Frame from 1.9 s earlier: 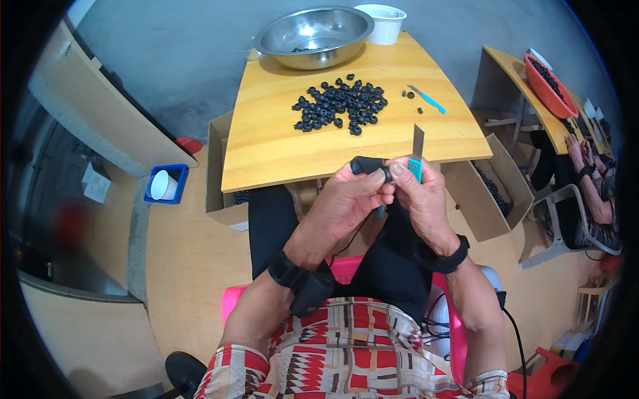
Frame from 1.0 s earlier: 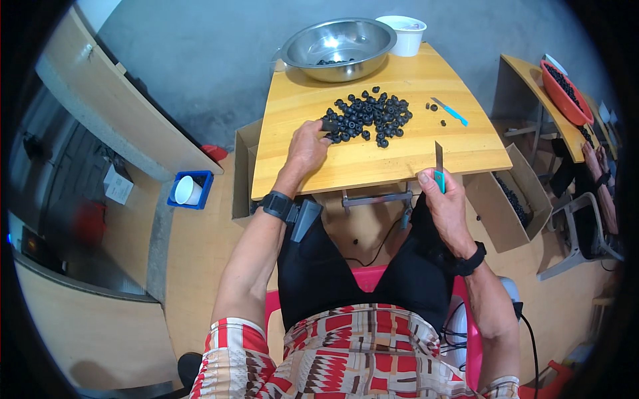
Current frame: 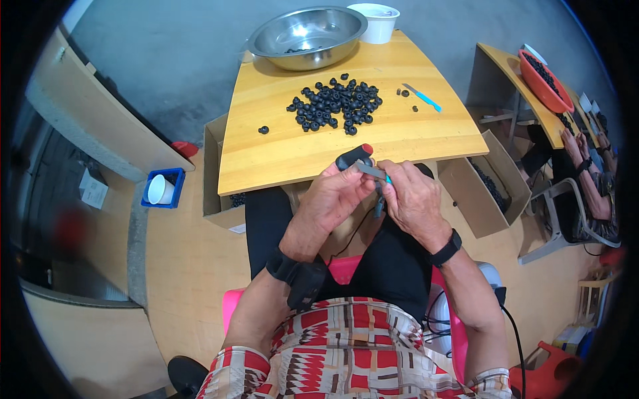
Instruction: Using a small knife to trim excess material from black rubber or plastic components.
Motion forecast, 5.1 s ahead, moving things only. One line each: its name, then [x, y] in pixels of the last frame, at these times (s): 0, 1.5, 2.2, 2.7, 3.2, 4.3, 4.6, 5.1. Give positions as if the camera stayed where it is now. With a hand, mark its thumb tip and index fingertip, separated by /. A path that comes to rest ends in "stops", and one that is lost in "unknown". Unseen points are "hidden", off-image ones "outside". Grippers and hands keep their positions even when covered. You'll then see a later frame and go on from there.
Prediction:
small knife with teal handle: [385, 178] [405, 175] [405, 169] [391, 182] [388, 182] [398, 172] stops
small black rubber cap: [367, 164] [376, 169] [377, 180] [373, 174] [371, 174] [275, 139] [254, 132] [254, 132]
left hand: [355, 163]/[362, 149] [360, 165]/[367, 156] [365, 182]/[373, 169] [361, 178]/[368, 161] [358, 178]/[366, 163] [260, 125]/[256, 124] [311, 129]/[306, 120] [340, 141]/[342, 132]

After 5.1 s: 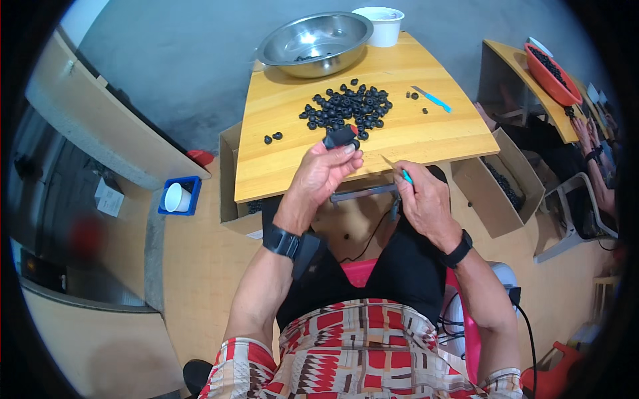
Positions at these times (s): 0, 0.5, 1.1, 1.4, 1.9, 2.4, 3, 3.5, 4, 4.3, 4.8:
small knife with teal handle: [404, 174] [398, 181] [423, 162] [401, 184] [399, 183] [408, 182] [410, 179] [416, 174] [396, 187] [397, 189] [411, 173]
small black rubber cap: [354, 145] [379, 170] [382, 180] [379, 174] [378, 173] [382, 176] [378, 184] [382, 189] [374, 180] stops
left hand: [350, 146]/[351, 136] [369, 173]/[380, 156] [370, 179]/[382, 165] [367, 177]/[376, 164] [367, 177]/[378, 164] [371, 175]/[378, 160] [371, 187]/[381, 171] [371, 191]/[381, 174] [364, 184]/[375, 170] [364, 188]/[377, 173] [371, 186]/[381, 169]
right hand: [402, 177]/[401, 168] [398, 187]/[397, 168] [416, 167]/[418, 153] [396, 188]/[395, 169] [397, 188]/[396, 168] [389, 186]/[389, 167] [383, 191]/[380, 176] [397, 179]/[395, 169] [396, 191]/[395, 178] [396, 191]/[396, 180] [386, 183]/[383, 177]

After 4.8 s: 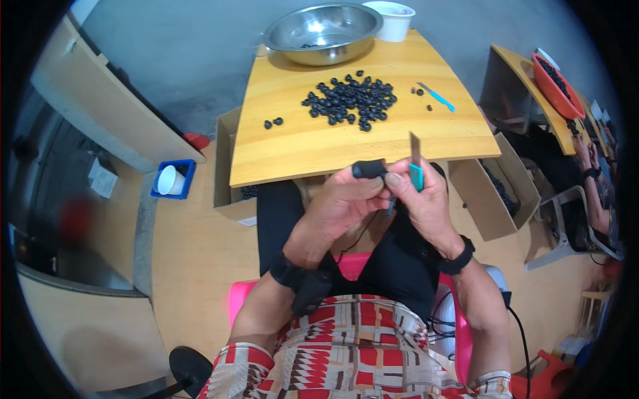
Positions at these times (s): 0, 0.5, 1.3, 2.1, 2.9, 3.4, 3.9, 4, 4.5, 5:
small knife with teal handle: [416, 170] [423, 166] [414, 170] [424, 163] [401, 178] [427, 159] [412, 182] [409, 182] [408, 178] [402, 181]
small black rubber cap: [384, 177] [322, 145] [261, 118] stops
small black rubber cap: hidden hidden hidden [370, 141] [386, 165] [386, 173] [388, 171] [388, 175] [381, 171] [381, 171]
left hand: [375, 180]/[385, 164] [273, 115]/[267, 108] [316, 120]/[308, 112] [372, 151]/[372, 132] [371, 169]/[381, 155] [371, 171]/[382, 158] [374, 167]/[379, 154] [374, 168]/[378, 154] [368, 171]/[376, 154] [369, 174]/[378, 158]
right hand: [391, 177]/[388, 171] [402, 166]/[403, 171] [393, 172]/[394, 178] [409, 163]/[406, 165] [401, 186]/[403, 170] [423, 165]/[426, 161] [389, 184]/[393, 164] [388, 184]/[390, 165] [404, 181]/[402, 164] [399, 185]/[400, 166]

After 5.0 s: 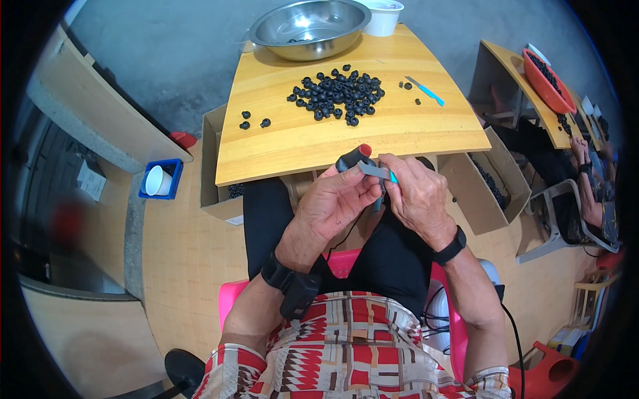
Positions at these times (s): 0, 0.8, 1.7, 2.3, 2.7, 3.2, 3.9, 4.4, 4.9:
small knife with teal handle: [389, 176] [408, 162] [402, 165] [405, 164] [397, 167] [399, 163] [410, 159] [406, 160] [385, 174]
small black rubber cap: [367, 165] [374, 170] hidden hidden hidden [247, 123] stops
small black rubber cap: hidden hidden hidden hidden hidden [355, 143] [376, 159] [370, 164] [365, 164]
left hand: [355, 169]/[365, 152] [366, 169]/[373, 155] [266, 115]/[264, 110] [291, 103]/[288, 96] [285, 104]/[280, 102] [345, 142]/[356, 135] [366, 156]/[375, 146] [360, 163]/[368, 156] [355, 167]/[366, 156]
right hand: [387, 179]/[387, 159] [381, 168]/[374, 164] [379, 167]/[378, 170] [380, 168]/[378, 169] [374, 170]/[373, 173] [375, 165]/[376, 153] [382, 162]/[378, 155] [382, 163]/[379, 163] [384, 179]/[384, 166]

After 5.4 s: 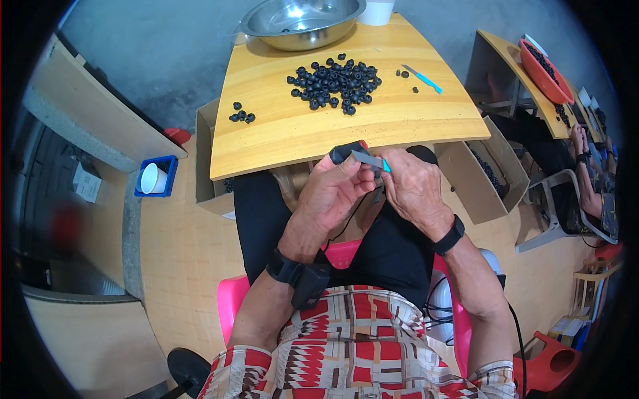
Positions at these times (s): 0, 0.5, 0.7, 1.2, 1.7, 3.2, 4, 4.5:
small knife with teal handle: [382, 164] [407, 159] [404, 157] [407, 148] [387, 170] [420, 148] [399, 158] [401, 156]
small black rubber cap: [363, 154] [368, 156] [368, 161] [372, 169] [366, 159] hidden hidden [252, 97]
left hand: [351, 156]/[361, 148] [358, 160]/[366, 144] [355, 158]/[364, 142] [363, 168]/[367, 146] [352, 161]/[358, 143] [349, 141]/[337, 114] [280, 98]/[280, 87] [290, 96]/[285, 90]
right hand: [384, 170]/[384, 160] [381, 157]/[382, 148] [374, 167]/[375, 154] [380, 164]/[372, 160] [384, 171]/[384, 160] [391, 151]/[388, 152] [375, 161]/[374, 163] [377, 159]/[376, 160]

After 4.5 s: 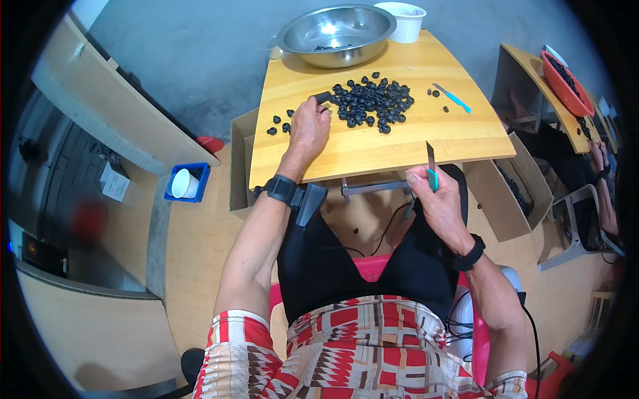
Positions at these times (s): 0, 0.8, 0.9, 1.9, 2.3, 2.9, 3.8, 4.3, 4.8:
small knife with teal handle: [432, 175] [427, 173] [427, 172] [441, 174] [440, 178] [425, 181] [421, 184] [441, 176] [450, 165]
small black rubber cap: [321, 109] [404, 154] [404, 155] [412, 165] [412, 172] [403, 166] [404, 174] [408, 180] hidden
left hand: [326, 113]/[322, 106] [391, 155]/[394, 139] [393, 156]/[397, 140] [402, 166]/[401, 148] [400, 169]/[412, 161] [392, 170]/[395, 152] [389, 177]/[394, 157] [400, 175]/[403, 155] [290, 116]/[280, 110]
right hand: [410, 177]/[409, 178] [425, 178]/[427, 164] [426, 178]/[428, 164] [422, 174]/[426, 159] [415, 180]/[415, 163] [418, 185]/[421, 170] [421, 183]/[424, 173] [412, 181]/[410, 172] [431, 163]/[429, 169]

